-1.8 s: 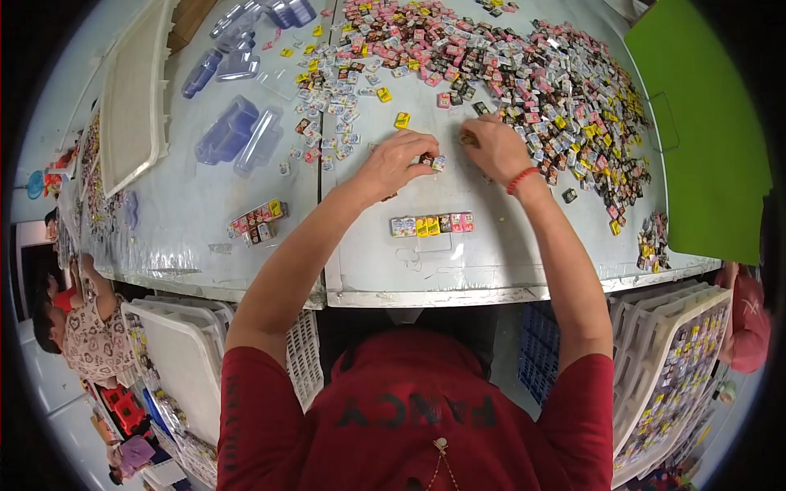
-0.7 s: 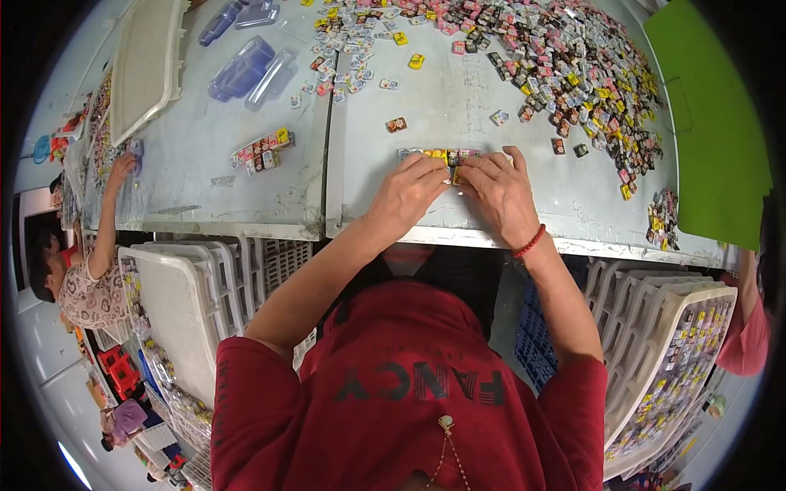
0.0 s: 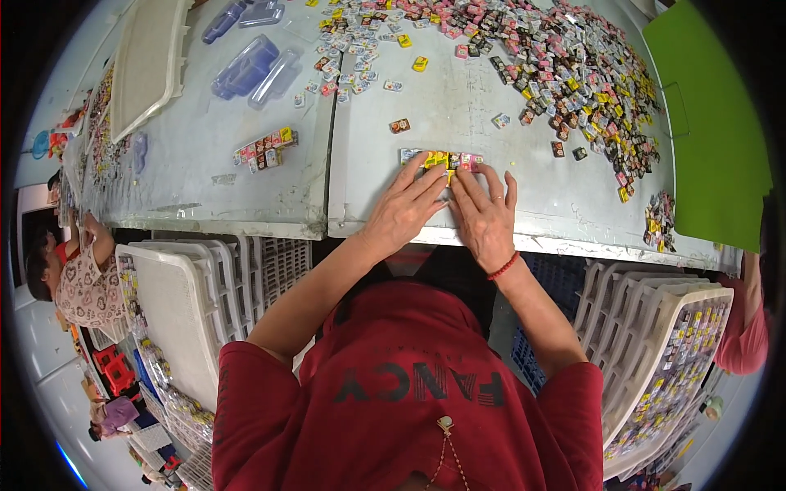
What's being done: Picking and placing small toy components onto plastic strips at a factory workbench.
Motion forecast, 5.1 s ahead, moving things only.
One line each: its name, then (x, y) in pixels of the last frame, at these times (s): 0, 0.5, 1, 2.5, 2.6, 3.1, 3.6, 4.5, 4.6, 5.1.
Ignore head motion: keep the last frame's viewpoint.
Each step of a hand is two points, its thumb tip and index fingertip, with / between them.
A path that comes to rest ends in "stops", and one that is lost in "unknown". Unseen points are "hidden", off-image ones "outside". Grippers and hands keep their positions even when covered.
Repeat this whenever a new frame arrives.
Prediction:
clear T-shaped tray filled with toy pieces: (442, 164) (442, 164) (452, 167) (266, 149) stops
clear T-shaped plastic tray: (275, 79) (275, 79) (275, 79) (286, 71) (296, 72) (285, 64) (269, 57) (471, 180) stops
small yellow toy piece: (451, 178) (456, 176) (468, 179) (281, 157) (281, 157) (281, 157) (281, 157) hidden hidden hidden
small white toy piece: (449, 177) (452, 178) (455, 179) (276, 163) (276, 163) hidden hidden hidden hidden hidden
small brown toy piece: hidden hidden (438, 178) (254, 166) stops
left hand: (436, 203)/(442, 179) (440, 223)/(445, 178) (412, 151)/(408, 142) (306, 85)/(296, 79) (312, 89)/(301, 83) (284, 79)/(277, 81) (268, 47)/(264, 52) (483, 148)/(493, 132) (481, 149)/(491, 133) (493, 143)/(507, 127)
right hand: (458, 202)/(454, 181) (459, 204)/(464, 177) (499, 165)/(505, 157) (362, 181)/(357, 171) (359, 182)/(353, 174) (345, 183)/(338, 172) (541, 115)/(565, 100) (532, 151)/(537, 133) (516, 144)/(523, 128) (532, 152)/(536, 136)

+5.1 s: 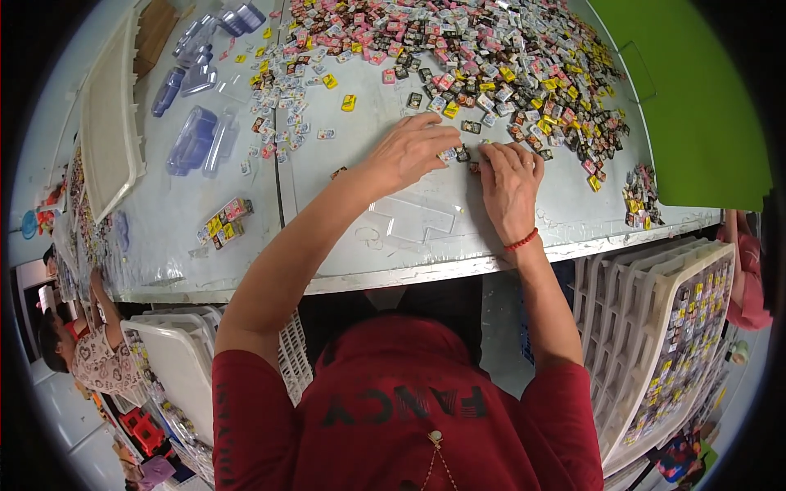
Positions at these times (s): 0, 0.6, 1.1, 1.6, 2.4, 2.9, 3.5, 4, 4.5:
small white and blue toy piece: hidden (402, 172) (419, 163) (422, 183) (413, 184) stops
small brown toy piece: hidden (427, 160) (434, 161) (435, 182) (426, 182) stops
small black toy piece: hidden hidden (451, 168) (448, 183) (450, 173) (450, 173) (448, 180) (445, 179) (440, 180)
small white and blue toy piece: hidden hidden hidden hidden hidden (475, 197) (464, 182) (458, 180) (457, 182)
left hand: (442, 164)/(452, 144) (403, 179)/(399, 163) (429, 174)/(436, 151) (438, 193)/(440, 176) (398, 178)/(401, 163) (416, 191)/(424, 163) (435, 199)/(445, 177) (441, 190)/(452, 167) (397, 164)/(399, 146)
right hand: (485, 163)/(485, 146) (465, 162)/(462, 145) (453, 176)/(452, 156) (451, 189)/(448, 170) (479, 157)/(475, 143) (468, 197)/(473, 185) (462, 189)/(470, 175) (461, 193)/(466, 176) (565, 117)/(572, 109)

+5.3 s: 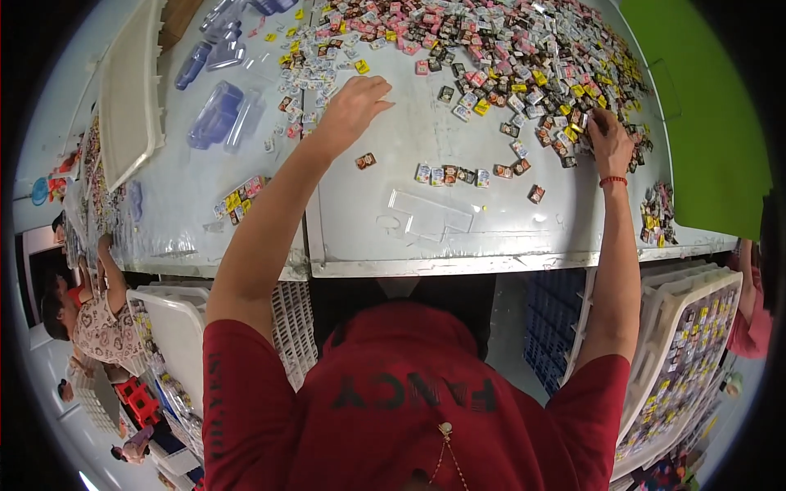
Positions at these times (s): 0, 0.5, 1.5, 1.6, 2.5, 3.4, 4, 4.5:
clear T-shaped plastic tray: (431, 215) (431, 215) (431, 215) (431, 215) (431, 215) (433, 219) (409, 225) (409, 225)
small yellow toy piece: (382, 107) (384, 118) (404, 174) (409, 173) hidden (411, 180) stops
small black toy piece: (467, 176) (467, 176) (516, 195) (517, 206) (484, 177) stops
small white and blue toy piece: (483, 178) (483, 178) (483, 178) (483, 178) (464, 166) (463, 177) stops
small pink toy piece: hidden (494, 195) (492, 194) (492, 194) (472, 176) stops
left hand: (387, 99)/(387, 86) (382, 123)/(386, 111) (400, 188)/(410, 165) (404, 186)/(414, 163) (440, 177)/(449, 145) (402, 222)/(396, 206) (411, 181)/(413, 155) (412, 185)/(416, 161)
right hand: (589, 116)/(595, 108) (496, 203)/(501, 186) (522, 207)/(523, 194) (522, 218)/(527, 207) (481, 184)/(489, 160) (476, 236)/(489, 211) (482, 188)/(492, 166) (481, 187)/(486, 161)

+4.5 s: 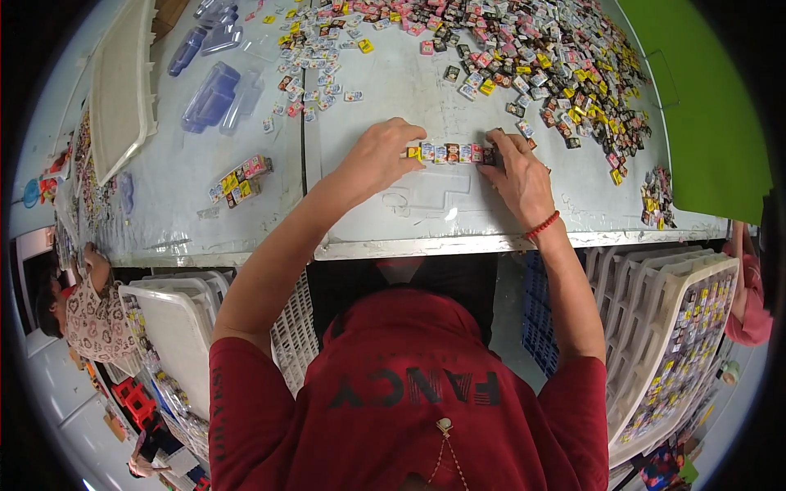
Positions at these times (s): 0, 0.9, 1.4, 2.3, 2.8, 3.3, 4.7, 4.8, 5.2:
clear T-shaped plastic tray: (427, 189) (427, 189) (427, 189) (427, 189) (427, 189) (389, 230) (411, 214) stops
small yellow toy piece: (414, 153) (413, 153) hidden hidden hidden hidden (372, 209) stops
small white and blue toy piece: (427, 151) (427, 151) hidden hidden hidden hidden (390, 209) stops
small white and blue toy piece: (440, 153) (439, 153) (443, 146) (416, 179) (437, 188) (437, 188) (437, 188) (437, 188) (434, 175)
small brown toy piece: (452, 152) (451, 152) (456, 146) (427, 177) (452, 197) (452, 197) (452, 197) (458, 189) (457, 187)
small black toy piece: (489, 156) (487, 152) (474, 148) hidden hidden hidden (429, 209) stops
small white and blue toy piece: (465, 153) (464, 152) hidden hidden hidden (408, 219) (404, 208) stops
small pink toy piece: (476, 152) (475, 150) hidden hidden hidden (419, 222) (415, 208) stops
left hand: (417, 162)/(422, 139) (407, 162)/(414, 137) (428, 161)/(435, 137) (400, 188)/(405, 164) (392, 224)/(400, 201) (399, 231)/(405, 203) (393, 222)/(388, 179) (407, 197)/(408, 170) (432, 169)/(439, 160)
right hand: (486, 166)/(492, 140) (486, 161)/(484, 130) (478, 159)/(472, 134) (451, 189)/(441, 165) (436, 237)/(436, 213) (432, 233)/(428, 207) (448, 220)/(456, 196) (466, 196)/(472, 181) (479, 183)/(479, 170)

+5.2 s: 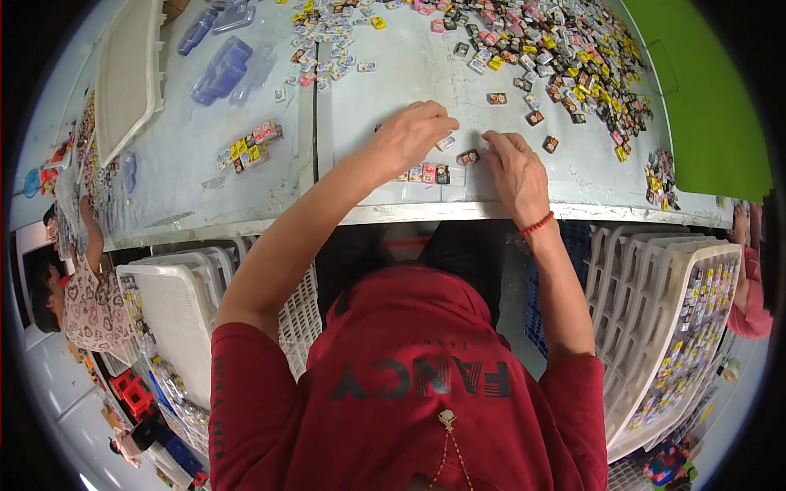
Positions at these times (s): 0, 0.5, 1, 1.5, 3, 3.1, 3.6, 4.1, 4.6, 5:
clear T-shaped plastic tray: (425, 178) (425, 178) (425, 178) (422, 180) (424, 180) (419, 179) (424, 162) stops
small white and blue toy piece: (446, 142) (434, 127) (456, 172) (451, 169) hidden hidden (449, 154) stops
small brown toy piece: (468, 157) (469, 158) (492, 156) (463, 174) hidden hidden (461, 154) stops
small brown toy piece: (496, 98) (496, 98) (496, 98) (496, 98) (496, 98) (496, 98) (496, 98) (503, 112) (472, 104) (466, 70)
left hand: (442, 138)/(450, 130) (429, 137)/(441, 126) (449, 184)/(450, 173) (442, 184)/(445, 174) (444, 207)/(450, 165) (441, 216)/(449, 164) (479, 116)/(489, 97) (492, 122)/(510, 104) (464, 114)/(471, 98) (473, 82)/(469, 63)
right hand: (489, 152)/(489, 140) (482, 167)/(473, 149) (495, 168)/(495, 151) (468, 183)/(468, 172) (450, 199)/(464, 164) (447, 197)/(464, 162) (536, 130)/(551, 111) (557, 128)/(559, 114) (495, 76)/(496, 64) (498, 82)/(499, 66)

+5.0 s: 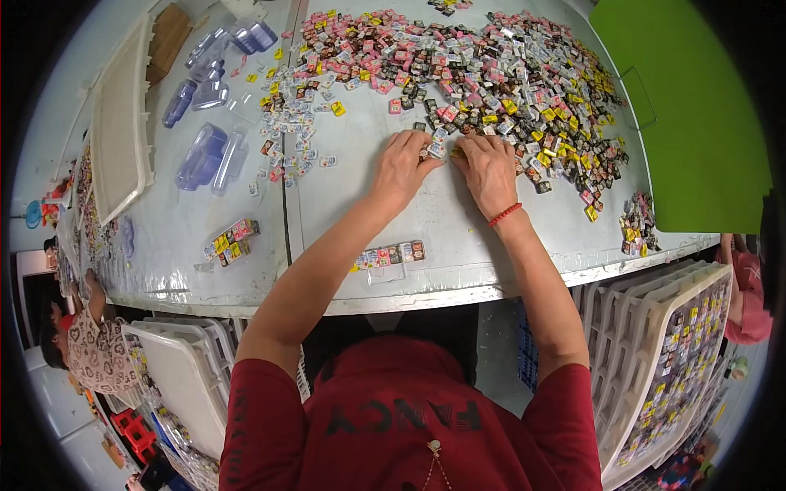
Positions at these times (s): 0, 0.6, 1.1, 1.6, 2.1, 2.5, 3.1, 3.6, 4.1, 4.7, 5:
clear T-shaped plastic tray: (386, 260) (386, 260) (386, 260) (386, 260) (386, 260) (395, 247) (399, 222) (398, 230) (240, 233) stops
small yellow toy piece: (355, 265) (355, 265) (355, 265) (355, 265) (355, 265) (363, 247) (379, 239) (371, 237) (223, 242) (222, 248) hidden
small white and blue toy piece: hidden hidden (359, 255) (359, 255) (359, 255) (374, 246) (386, 230) (380, 233) (229, 237) (227, 244) hidden
small white and blue toy piece: (407, 252) (407, 252) (407, 252) (407, 252) (407, 252) (421, 239) (427, 192) (421, 215) (249, 223) (227, 236) (227, 236)
small brown toy piece: (418, 250) (418, 250) (418, 250) (418, 250) (418, 250) (431, 238) (435, 184) (432, 212) (254, 219) (233, 231) (233, 231)
small black toy piece: (394, 254) (394, 254) (394, 254) (394, 254) (394, 254) (410, 240) (422, 198) (412, 220) (242, 227) (221, 240) (221, 240)
small white and blue toy piece: (372, 258) (372, 258) (372, 258) (372, 258) (372, 258) (382, 247) (392, 224) (390, 230) (236, 232) (233, 239) hidden
small pink toy piece: (383, 257) (383, 257) (383, 257) (383, 257) (383, 257) (394, 244) (398, 217) (399, 225) (244, 227) (241, 233) hidden
small brown toy piece: (424, 153) (406, 166) (389, 180) (388, 212) (388, 241) (387, 262) (405, 237) (394, 251) (224, 259) (219, 262) (219, 262)
small white toy piece: (436, 150) (448, 154) (405, 180) (392, 267) (386, 263) (399, 261) (412, 230) (403, 247) (235, 251) (222, 258) (222, 258)
small yellow toy piece: (458, 152) (460, 164) (456, 191) (406, 264) (401, 256) (420, 253) (434, 211) (421, 237) (247, 243) (225, 255) (225, 255)
left hand: (434, 162)/(428, 144) (443, 159)/(447, 148) (410, 187)/(404, 176) (385, 280)/(392, 271) (388, 288)/(387, 271) (359, 252)/(350, 237) (353, 236)/(358, 224) (350, 227)/(348, 212) (213, 229)/(212, 221) (212, 210)/(205, 207) (263, 161)/(248, 153)
right hand: (459, 158)/(459, 141) (465, 168)/(468, 151) (459, 197)/(457, 185) (409, 274)/(405, 266) (413, 273)/(403, 260) (442, 246)/(449, 225) (459, 186)/(464, 167) (438, 207)/(439, 201) (272, 211)/(278, 206) (269, 217)/(275, 209) (298, 219)/(301, 209)

